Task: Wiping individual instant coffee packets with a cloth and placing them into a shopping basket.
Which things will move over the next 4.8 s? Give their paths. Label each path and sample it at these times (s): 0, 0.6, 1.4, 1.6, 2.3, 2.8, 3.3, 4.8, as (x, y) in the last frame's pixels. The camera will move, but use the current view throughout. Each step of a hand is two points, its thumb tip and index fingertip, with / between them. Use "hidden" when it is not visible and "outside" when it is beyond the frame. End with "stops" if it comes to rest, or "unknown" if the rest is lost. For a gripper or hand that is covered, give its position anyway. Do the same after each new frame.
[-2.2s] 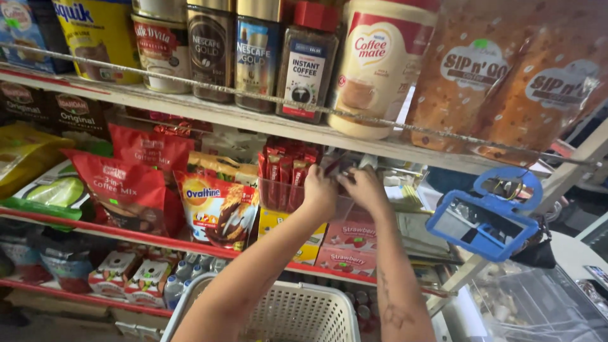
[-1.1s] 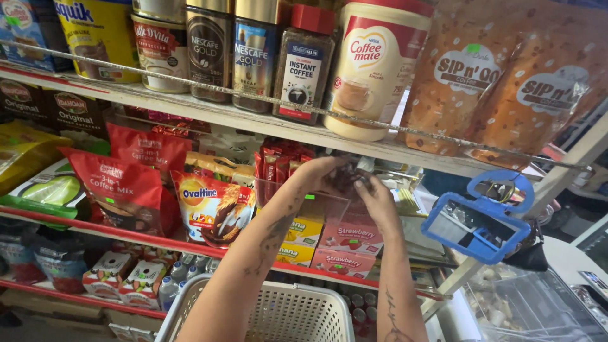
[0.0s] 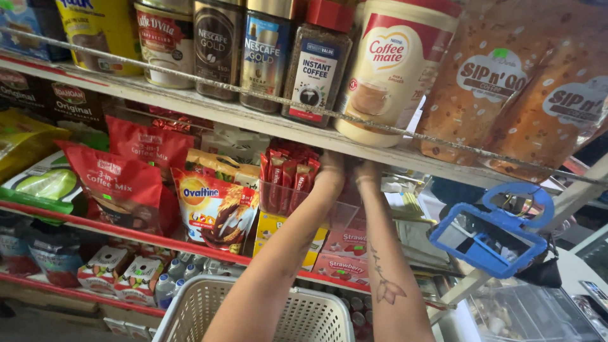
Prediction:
left hand: (330, 161)/(336, 150) (341, 165)/(341, 160) (342, 182)/(340, 173) (340, 176)/(338, 168) (344, 181)/(342, 173) (337, 181)/(337, 175) (342, 173)/(341, 162) (340, 184)/(339, 176)
right hand: (361, 163)/(362, 161) (359, 168)/(363, 160) (354, 173)/(354, 167) (357, 181)/(353, 175) (356, 181)/(349, 175) (356, 183)/(350, 178) (351, 180)/(349, 173) (358, 184)/(351, 166)

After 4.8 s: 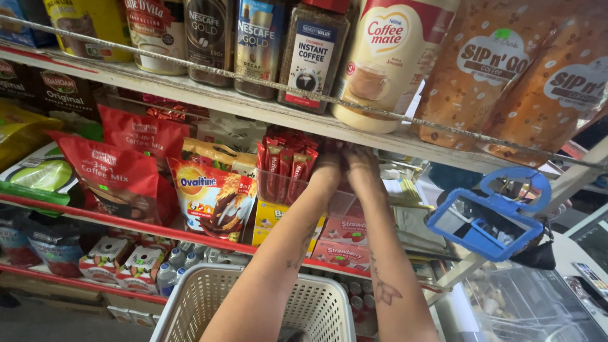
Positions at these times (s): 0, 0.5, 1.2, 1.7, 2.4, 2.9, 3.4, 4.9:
grey cloth: (293, 335) (293, 335) (293, 335) (293, 335) (293, 335) (293, 335) (293, 335) outside
left hand: (335, 171)/(333, 163) (331, 159)/(330, 158) (332, 174)/(329, 164) (340, 168)/(332, 168) (334, 171)/(334, 170) (331, 175)/(330, 175) (344, 172)/(343, 175) outside
right hand: (352, 171)/(345, 153) (353, 166)/(351, 157) (346, 172)/(343, 158) (348, 172)/(347, 165) (345, 166)/(346, 163) (346, 167)/(348, 163) (358, 166)/(355, 159) outside

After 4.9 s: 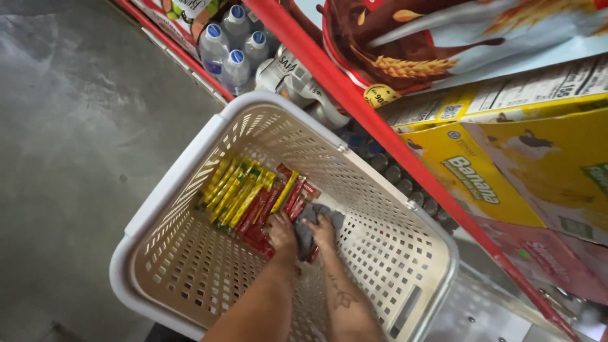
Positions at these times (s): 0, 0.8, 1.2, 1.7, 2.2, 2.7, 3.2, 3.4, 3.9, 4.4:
grey cloth: (312, 226) (322, 283) (352, 282) outside outside outside outside hidden outside outside
red coffee stick: hidden (307, 213) (386, 250) (412, 274) (453, 282) (376, 320) outside outside outside outside
red coffee stick: hidden (291, 212) (336, 273) (363, 315) outside outside outside hidden hidden (475, 334)
left hand: (281, 223)/(278, 219) (301, 241)/(294, 235) (332, 304)/(323, 301) outside/(361, 341) outside outside outside unknown
right hand: (311, 221)/(312, 218) (346, 269)/(347, 263) (399, 289)/(382, 270) outside/(427, 323) outside/(460, 324) outside outside unknown

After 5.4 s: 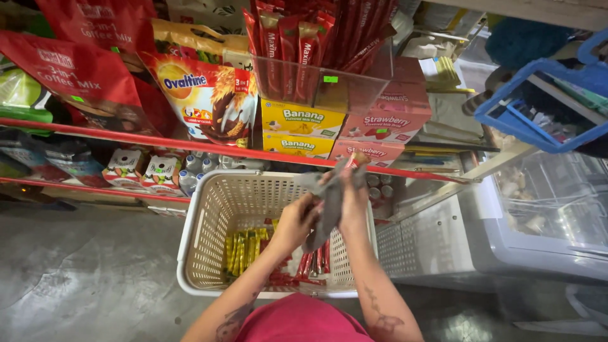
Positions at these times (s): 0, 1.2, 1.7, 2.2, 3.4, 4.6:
grey cloth: (329, 202) (321, 225) (357, 198) (387, 98) (317, 273) (327, 245)
red coffee stick: (342, 176) (324, 181) (368, 160) (369, 50) hidden hidden
pair of red coffee sticks: hidden hidden hidden hidden (313, 254) (326, 219)
left hand: (317, 214)/(321, 202) (325, 193)/(319, 190) (358, 159)/(372, 147) (358, 55)/(369, 46) (307, 266)/(309, 263) (315, 249)/(313, 229)
right hand: (340, 167)/(336, 167) (329, 186)/(328, 176) (339, 152)/(364, 134) (381, 71)/(393, 54) (311, 256)/(314, 253) (323, 208)/(326, 209)

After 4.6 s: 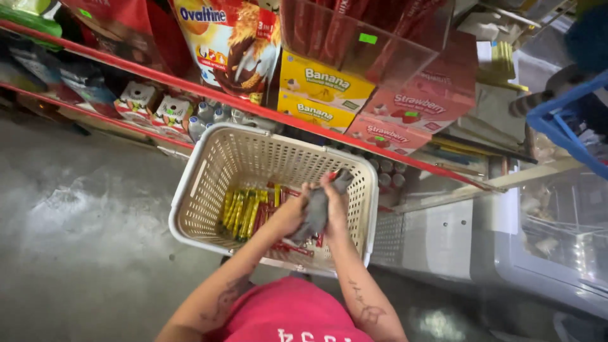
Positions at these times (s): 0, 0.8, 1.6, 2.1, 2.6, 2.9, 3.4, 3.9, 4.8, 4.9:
grey cloth: (316, 209) (361, 188) (305, 181) (360, 169) (312, 173) (333, 178) (325, 175) (333, 180) (308, 183) (325, 182)
pair of red coffee sticks: (321, 185) (311, 168) (315, 170) (303, 163) (314, 181) (308, 187) (311, 163) (305, 161) (321, 164) (339, 158)
left hand: (305, 212)/(306, 193) (307, 186)/(308, 190) (299, 213)/(305, 193) (289, 181)/(295, 193) (302, 188)/(302, 206) (312, 197)/(311, 191) (301, 185)/(297, 217) (291, 169)/(293, 199) (296, 194)/(295, 180) (300, 203)/(292, 192)
right hand: (319, 173)/(322, 174) (404, 184)/(385, 171) (314, 179)/(319, 173) (366, 183)/(374, 163) (338, 177)/(325, 177) (328, 165)/(329, 168) (310, 158)/(312, 164) (333, 177)/(322, 175) (304, 164)/(314, 169) (325, 166)/(325, 168)

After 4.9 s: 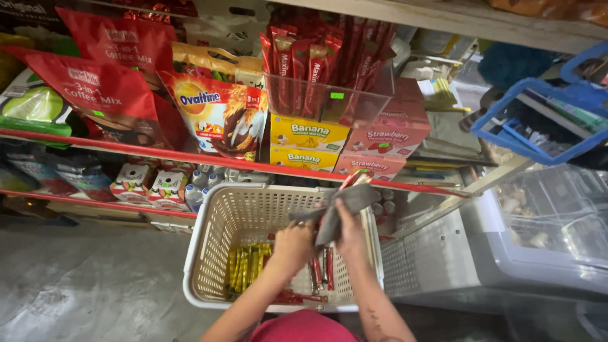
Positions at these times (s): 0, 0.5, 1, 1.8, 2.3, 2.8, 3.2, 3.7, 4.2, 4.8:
grey cloth: (336, 211) (320, 243) (320, 248) (400, 57) hidden hidden hidden hidden (382, 54) (390, 49)
pair of red coffee sticks: (344, 188) (323, 200) (314, 210) (381, 50) (367, 51) (373, 58) (377, 60) (371, 57) (368, 53) (371, 49)
left hand: (316, 236)/(306, 227) (331, 200)/(327, 211) (315, 202)/(322, 201) (368, 69)/(375, 42) (352, 72)/(350, 74) (356, 40)/(356, 35) (352, 58)/(351, 34) (352, 70)/(346, 61) (354, 63)/(353, 52) (351, 70)/(351, 62)
right hand: (335, 196)/(334, 199) (304, 228)/(312, 210) (315, 247)/(317, 232) (387, 72)/(386, 62) (380, 67)/(385, 57) (391, 54)/(380, 41) (391, 47)/(387, 37) (386, 49)/(386, 47) (377, 68)/(374, 63) (381, 63)/(382, 61)

